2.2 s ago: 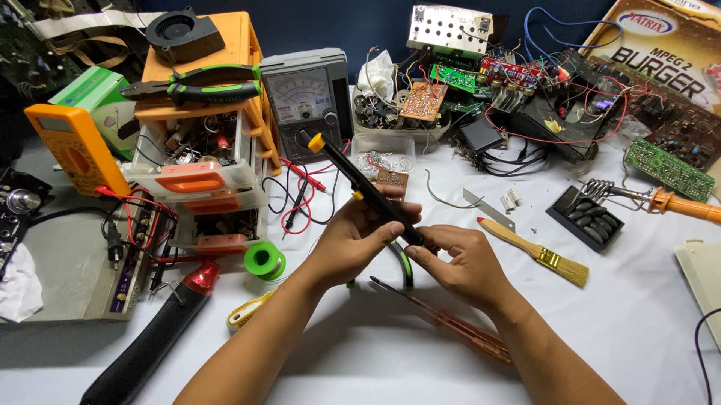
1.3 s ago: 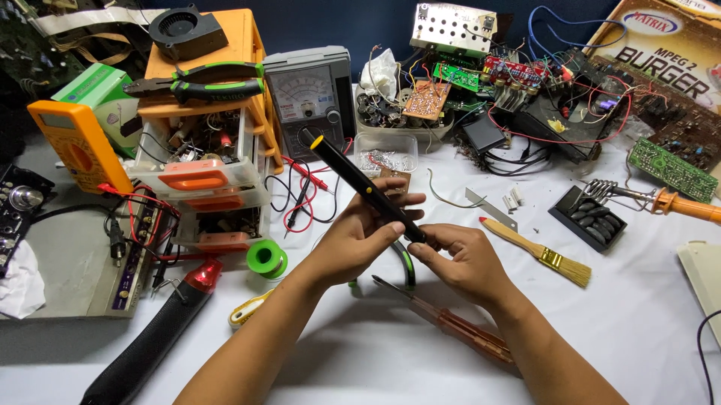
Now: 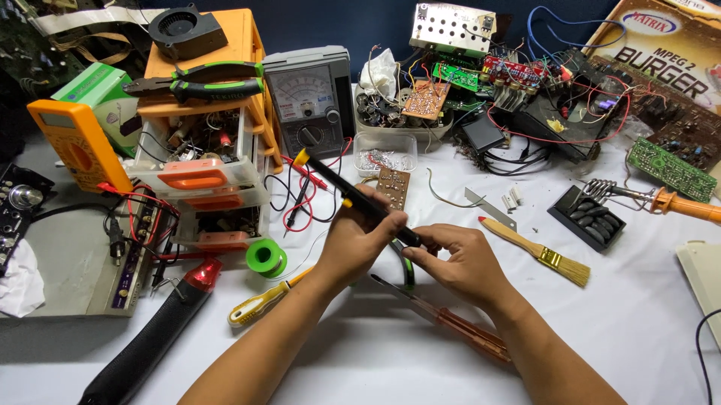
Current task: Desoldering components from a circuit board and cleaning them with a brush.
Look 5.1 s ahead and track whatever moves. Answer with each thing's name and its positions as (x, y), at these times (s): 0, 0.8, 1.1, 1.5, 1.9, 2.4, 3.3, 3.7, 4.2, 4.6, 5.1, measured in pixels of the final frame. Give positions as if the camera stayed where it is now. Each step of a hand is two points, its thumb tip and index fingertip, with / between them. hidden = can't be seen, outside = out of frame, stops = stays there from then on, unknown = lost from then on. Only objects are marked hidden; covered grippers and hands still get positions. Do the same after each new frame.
black and yellow desoldering pump: (356, 199) (341, 225) (339, 235) (336, 233) (336, 235) (334, 236) (319, 216) (295, 254) (294, 236) (315, 218) (329, 166)
small black pump nozzle: (425, 243) (420, 235) (419, 238) (418, 240) (415, 240) (414, 241) (424, 231) (418, 231) (422, 227) (434, 224) hidden
metal coil spring: hidden hidden hidden hidden hidden hidden (384, 259) (366, 295) (374, 263) (388, 236) (400, 167)
left hand: (401, 215)/(385, 200) (392, 235)/(381, 220) (382, 239)/(372, 227) (378, 239)/(367, 228) (377, 240)/(368, 229) (377, 243)/(368, 229) (358, 239)/(332, 204) (329, 272)/(308, 252) (332, 245)/(308, 232) (348, 223)/(328, 214) (367, 156)/(346, 155)
right hand: (407, 250)/(402, 238) (419, 236)/(412, 217) (411, 242)/(406, 226) (410, 249)/(405, 231) (412, 244)/(404, 231) (415, 242)/(405, 233) (431, 223)/(419, 226) (428, 230)/(416, 223) (428, 225)/(419, 217) (442, 221)/(435, 212) (406, 165)/(403, 170)

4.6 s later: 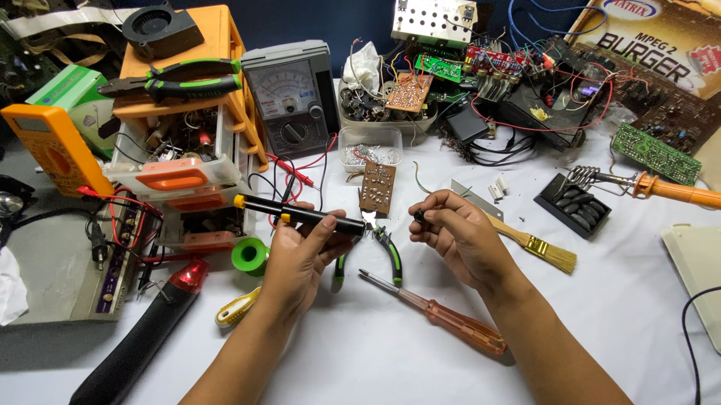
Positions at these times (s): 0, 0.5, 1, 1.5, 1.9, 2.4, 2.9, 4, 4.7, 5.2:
black and yellow desoldering pump: (300, 215) (311, 162) (297, 131) (293, 139) (294, 143) (292, 146) (294, 145) (351, 255) (355, 304) (355, 304)
small black pump nozzle: (419, 216) hidden hidden hidden (373, 121) (392, 110) hidden hidden hidden hidden
metal coil spring: (374, 231) (383, 160) (369, 108) (357, 118) (358, 125) (368, 110) (392, 140) (364, 144) (362, 153) (356, 122)
left hand: (333, 218)/(313, 210) (349, 151)/(329, 150) (327, 114)/(306, 124) (330, 123)/(304, 128) (330, 133)/(310, 132) (327, 136)/(312, 131) (329, 138)/(314, 132) (368, 265)/(358, 255) (365, 327)/(363, 313) (358, 147)/(349, 110)
right hand: (426, 213)/(420, 205) (388, 158)/(386, 163) (390, 85)/(386, 100) (358, 117)/(357, 111) (362, 123)/(361, 116) (380, 112)/(377, 99) (405, 137)/(402, 128) (377, 131)/(380, 139) (373, 143)/(379, 155) (363, 118)/(365, 125)

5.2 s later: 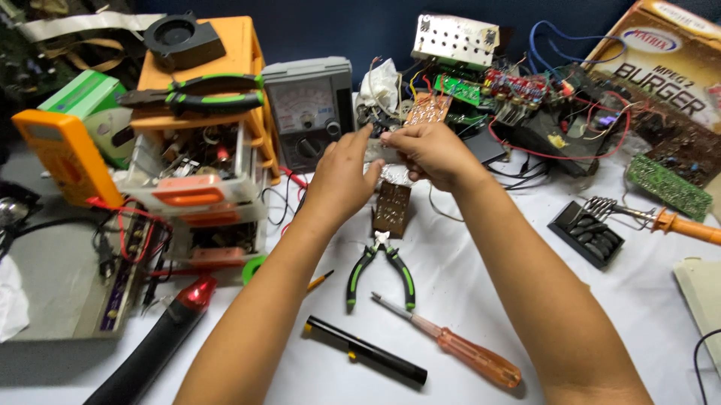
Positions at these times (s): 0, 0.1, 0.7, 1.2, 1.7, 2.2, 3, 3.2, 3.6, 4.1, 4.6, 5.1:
small black pump nozzle: hidden hidden (380, 150) (416, 153) (429, 214) (400, 204) (398, 167) (403, 152) (405, 151) (405, 160) (448, 184) (411, 224)
metal coil spring: (375, 141) (376, 140) (339, 144) (357, 152) (400, 202) (378, 203) (376, 167) (369, 140) (374, 146) (369, 146) (356, 210) (352, 216)
left hand: (376, 167)/(368, 129) (376, 156)/(371, 143) (345, 140)/(347, 130) (381, 164)/(382, 146) (420, 225)/(421, 200) (409, 222)/(404, 196) (394, 156)/(397, 164) (381, 143)/(377, 145) (397, 152)/(399, 145) (388, 145)/(383, 145) (346, 224)/(341, 214) (399, 234)/(394, 205)
right hand: (383, 138)/(383, 144) (386, 122)/(385, 135) (377, 154)/(368, 144) (426, 148)/(412, 138) (442, 208)/(422, 194) (425, 178)/(414, 167) (403, 172)/(397, 158) (410, 157)/(404, 143) (417, 157)/(406, 146) (413, 163)/(405, 149) (459, 195)/(451, 169) (423, 231)/(410, 197)

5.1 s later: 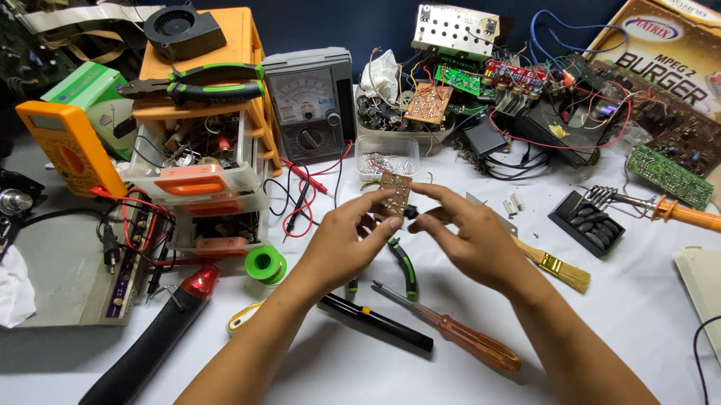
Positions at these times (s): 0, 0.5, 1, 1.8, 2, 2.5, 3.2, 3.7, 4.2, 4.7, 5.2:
small black pump nozzle: (410, 211) (348, 186) (331, 179) (368, 187) (367, 189) (385, 240) (395, 249) (387, 243) (408, 249) (391, 155) (382, 135)
crumpled white tissue: (380, 75) (378, 73) (391, 36) (516, 104) (517, 124) (451, 241) (417, 270) (439, 249) (375, 335) stops
wooden paintbrush with red tip: (539, 258) (539, 258) (539, 258) (539, 258) (539, 258) (539, 258) (539, 258) (539, 258) (539, 258) (530, 252) (573, 203)
left hand: (398, 222)/(394, 193) (346, 192)/(347, 173) (328, 184)/(326, 161) (362, 193)/(357, 170) (361, 194)/(358, 174) (377, 252)/(379, 233) (395, 261)/(399, 273) (379, 251)/(384, 272) (397, 253)/(401, 268) (380, 163)/(382, 174) (374, 129)/(376, 139)
right hand: (422, 219)/(409, 185) (395, 74)/(393, 74) (406, 38)/(413, 38) (512, 111)/(512, 77) (512, 109)/(507, 87) (443, 239)/(442, 218) (415, 261)/(411, 248) (456, 259)/(422, 224) (410, 262)/(398, 233) (556, 267)/(551, 246) (528, 215)/(555, 226)

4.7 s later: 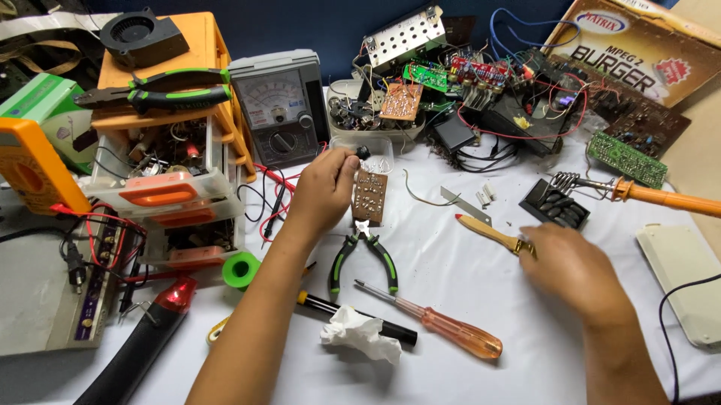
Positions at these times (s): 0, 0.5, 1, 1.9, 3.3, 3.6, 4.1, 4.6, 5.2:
small black pump nozzle: (363, 153) (353, 134) (343, 114) (341, 116) (353, 115) (342, 112) stops
wooden paintbrush with red tip: (504, 240) (537, 188) (382, 111) (384, 126) (373, 102) (436, 73) (401, 110) (385, 120) (379, 112)
left hand: (353, 161)/(356, 172) (345, 128)/(348, 138) (338, 119)/(341, 121) (332, 118)/(340, 130) (344, 123)/(350, 133) (333, 117)/(343, 126) (340, 121)/(344, 128) (335, 120)/(340, 126) (336, 119)/(343, 132)
right hand: (528, 252)/(523, 232) (498, 204)/(524, 212) (363, 127)/(359, 120) (367, 126)/(360, 120) (356, 124)/(343, 109) (417, 68)/(389, 75) (365, 108)/(361, 96) (364, 124)/(358, 118) (358, 108)/(351, 97)

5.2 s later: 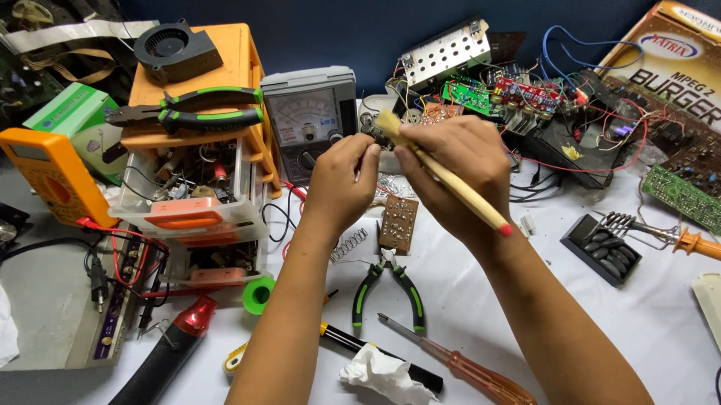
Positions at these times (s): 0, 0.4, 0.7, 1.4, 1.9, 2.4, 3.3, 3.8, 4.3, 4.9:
small black pump nozzle: (381, 139) (376, 141) (379, 143) (392, 146) (386, 137) (376, 132) (365, 130) (374, 127) (381, 154) (392, 166)
wooden paintbrush with red tip: (440, 172) (440, 177) (457, 182) (435, 154) (459, 150) (441, 178) (434, 190) (476, 164) (481, 153) (463, 168)
left hand: (374, 147)/(380, 159) (368, 146)/(376, 165) (368, 146)/(376, 167) (376, 148)/(381, 177) (373, 139)/(387, 151) (368, 135)/(378, 143) (355, 137)/(359, 160) (367, 141)/(382, 142) (370, 161)/(377, 154) (383, 169)/(392, 162)
right hand: (403, 144)/(397, 133) (402, 154)/(399, 145) (414, 155)/(412, 145) (403, 150)/(384, 128) (426, 134)/(408, 117) (403, 151)/(395, 139) (399, 169)/(393, 165) (434, 146)/(433, 124) (441, 149)/(435, 130) (425, 176)/(417, 158)

